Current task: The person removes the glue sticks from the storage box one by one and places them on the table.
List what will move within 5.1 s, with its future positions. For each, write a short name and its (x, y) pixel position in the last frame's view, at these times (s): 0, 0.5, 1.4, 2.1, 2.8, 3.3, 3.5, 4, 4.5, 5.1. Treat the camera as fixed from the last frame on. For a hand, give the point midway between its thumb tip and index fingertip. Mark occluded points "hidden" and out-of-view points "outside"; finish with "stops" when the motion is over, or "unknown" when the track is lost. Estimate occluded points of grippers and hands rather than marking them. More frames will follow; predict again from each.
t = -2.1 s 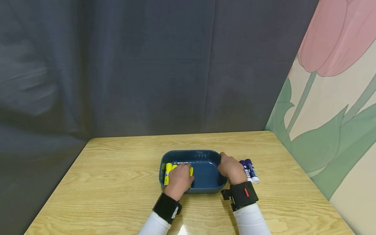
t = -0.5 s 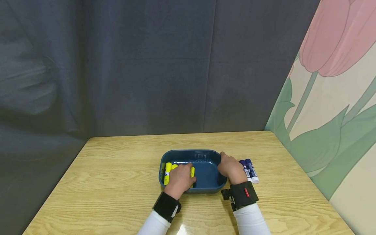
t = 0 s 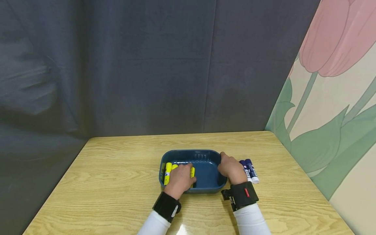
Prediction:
yellow glue stick: (192, 175) (192, 175) (192, 174) (190, 173) (172, 168) (160, 167) (157, 167) (153, 170) (153, 173) (153, 173)
left hand: (198, 173) (199, 173) (199, 170) (198, 167) (180, 160) (168, 159) (164, 159) (159, 162) (159, 164) (159, 165)

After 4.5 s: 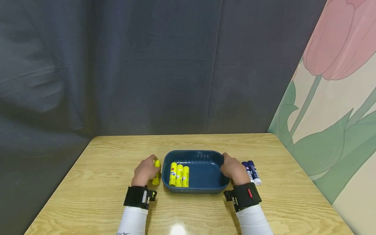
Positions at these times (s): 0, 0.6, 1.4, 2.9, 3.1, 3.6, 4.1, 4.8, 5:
left hand: (162, 164) (162, 165) (161, 163) (185, 161) (191, 164) (194, 173) stops

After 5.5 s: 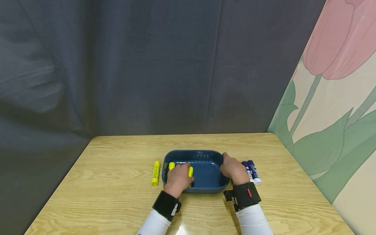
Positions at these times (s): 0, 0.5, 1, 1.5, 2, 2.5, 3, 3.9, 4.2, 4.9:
yellow glue stick: (190, 175) (190, 175) (191, 174) (190, 175) (190, 174) (189, 173) (186, 172) (179, 169) (174, 166) (156, 163)
left hand: (196, 172) (196, 173) (196, 173) (196, 173) (196, 172) (195, 170) (193, 167) (186, 163) (181, 160) (162, 155)

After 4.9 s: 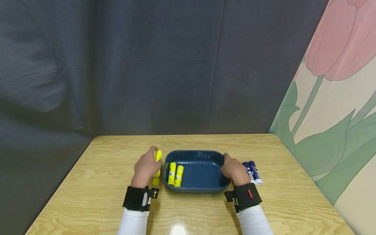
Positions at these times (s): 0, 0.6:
yellow glue stick: (157, 163) (149, 169)
left hand: (163, 155) (155, 161)

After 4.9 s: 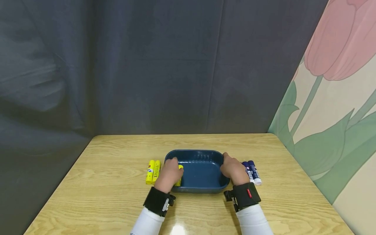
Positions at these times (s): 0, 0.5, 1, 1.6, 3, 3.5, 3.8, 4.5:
left hand: (184, 166) (186, 170) (189, 170) stops

